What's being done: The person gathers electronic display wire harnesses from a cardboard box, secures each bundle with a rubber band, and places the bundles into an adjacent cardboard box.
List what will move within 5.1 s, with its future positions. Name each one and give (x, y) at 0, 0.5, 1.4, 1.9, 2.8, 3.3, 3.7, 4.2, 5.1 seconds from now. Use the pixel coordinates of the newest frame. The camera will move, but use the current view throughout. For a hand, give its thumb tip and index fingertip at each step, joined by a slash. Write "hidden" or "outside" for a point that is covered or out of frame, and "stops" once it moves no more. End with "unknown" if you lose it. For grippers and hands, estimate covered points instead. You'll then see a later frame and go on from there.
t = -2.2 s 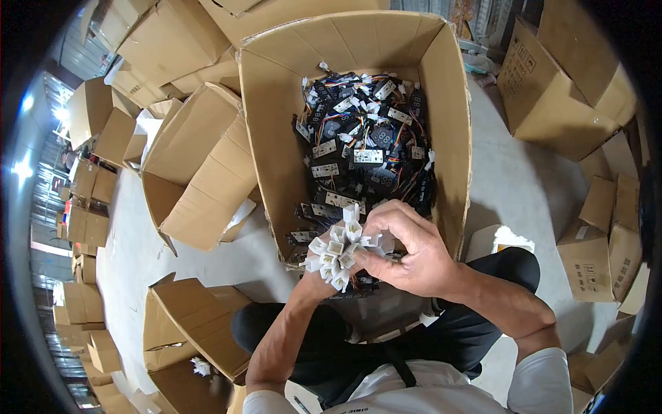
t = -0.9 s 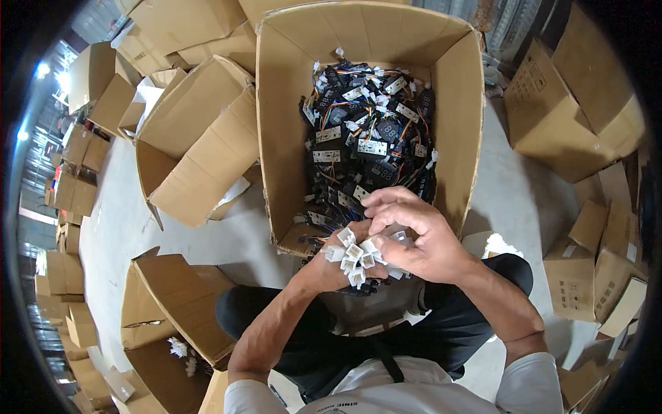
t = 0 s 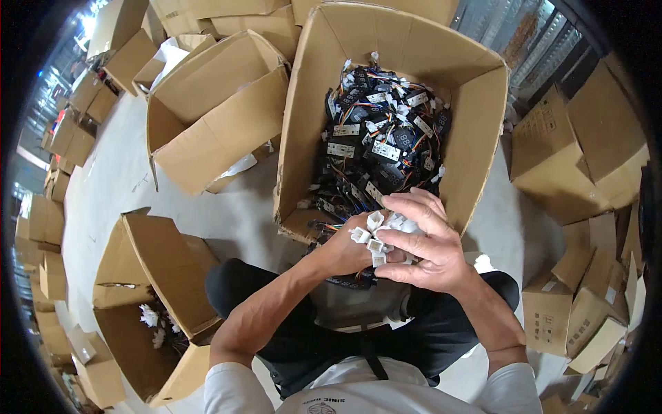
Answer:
bundle of display wire harnesses with white connectors: (378, 238) (224, 210) (151, 348) (158, 338) stops
bundle of display wire harnesses with white connectors: hidden hidden hidden hidden hidden hidden hidden (321, 129) (267, 109)
left hand: (399, 252)/(403, 237) (204, 245)/(169, 215) (120, 330)/(119, 334) unknown
right hand: (384, 270)/(385, 232) (397, 228)/(396, 211) (346, 253)/(343, 241) (375, 268)/(376, 256) (325, 208)/(319, 200) (317, 194)/(312, 183) (324, 200)/(321, 198) (311, 144)/(309, 133) (388, 201)/(386, 197)

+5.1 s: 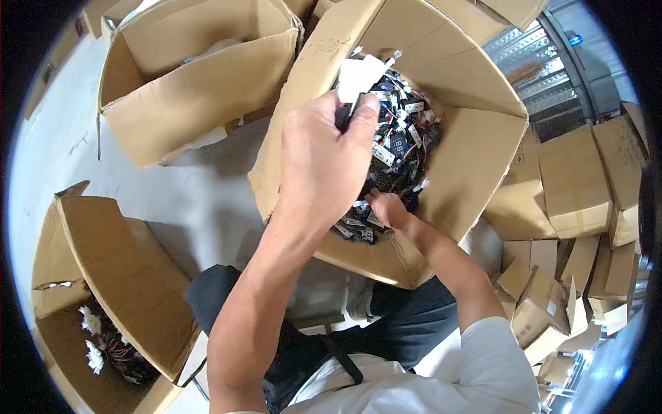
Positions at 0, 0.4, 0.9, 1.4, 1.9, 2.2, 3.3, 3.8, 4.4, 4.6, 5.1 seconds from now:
bundle of display wire harnesses with white connectors: (355, 91) (351, 90) (400, 129) (394, 139) (331, 93) (351, 98) (349, 92) (381, 112) (433, 186) (430, 194) (445, 207)
left hand: (372, 100)/(366, 119) (369, 98)/(365, 116) (410, 141)/(402, 145) (415, 141)/(418, 135) (363, 89)/(371, 106) (368, 95)/(370, 114) (362, 98)/(351, 113) (414, 116)/(405, 124) (455, 200)/(446, 199) (442, 209)/(435, 203) (440, 223)/(434, 212)
right hand: (374, 205)/(372, 201) (398, 172)/(403, 171) (436, 158)/(438, 142) (448, 164)/(447, 151) (366, 189)/(373, 184) (351, 211)/(356, 199) (358, 207)/(351, 196) (441, 175)/(438, 174) (494, 205)/(484, 137) (438, 229)/(449, 187) (482, 230)/(454, 160)

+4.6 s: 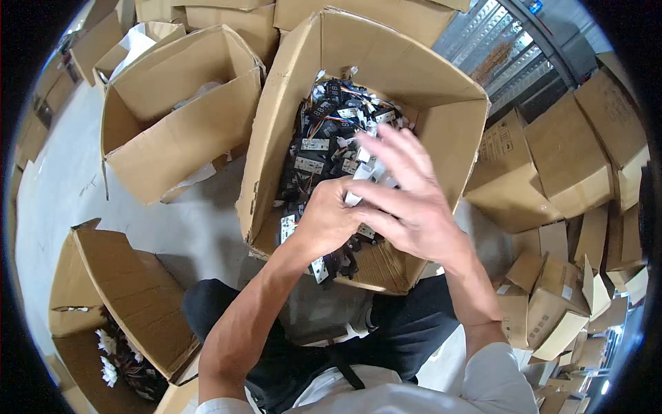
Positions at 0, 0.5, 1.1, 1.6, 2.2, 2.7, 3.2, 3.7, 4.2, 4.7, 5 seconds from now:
bundle of display wire harnesses with white connectors: (357, 191) (365, 199) (309, 164) (310, 163) (313, 174) (323, 171) (326, 168) (286, 184) (348, 195) (297, 181) (256, 161)
left hand: (379, 204)/(376, 200) (377, 217)/(373, 208) (330, 172)/(327, 169) (324, 170)/(323, 163) (326, 182)/(323, 172) (331, 179)/(330, 169) (335, 174)/(334, 165) (297, 153)/(309, 163) (367, 207)/(371, 202) (321, 179)/(322, 188) (278, 143)/(284, 157)
right hand: (362, 221)/(362, 180) (377, 210)/(354, 153) (369, 202)/(367, 205) (367, 204)/(363, 205) (391, 188)/(397, 188) (386, 205)/(386, 201) (388, 202)/(392, 203) (375, 239)/(374, 229) (394, 220)/(387, 212) (366, 227)/(369, 208) (368, 178)/(374, 178)

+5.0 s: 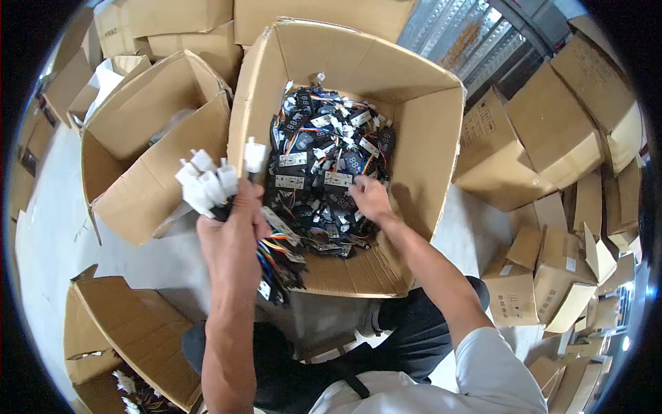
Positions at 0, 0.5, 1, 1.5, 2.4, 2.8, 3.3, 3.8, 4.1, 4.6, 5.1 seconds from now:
bundle of display wire harnesses with white connectors: (225, 202) (208, 187) (225, 187) (243, 178) (248, 183) (262, 180) (245, 185) (262, 196) (235, 189) (244, 185) (280, 201)
left hand: (244, 180)/(254, 192) (228, 170)/(240, 180) (242, 175)/(250, 176) (268, 178)/(271, 175) (270, 183)/(274, 187) (278, 181)/(281, 184) (269, 182)/(270, 179) (278, 198)/(256, 173) (258, 193)/(229, 167) (266, 188)/(253, 171) (299, 207)/(294, 185)
right hand: (350, 187)/(357, 185) (334, 145)/(343, 142) (333, 120)/(333, 126) (386, 178)/(385, 174) (338, 144)/(349, 137) (340, 149)/(347, 134) (370, 119)/(371, 115) (299, 173)/(284, 166) (334, 180)/(340, 175) (359, 181)/(362, 177) (363, 176)/(364, 174)

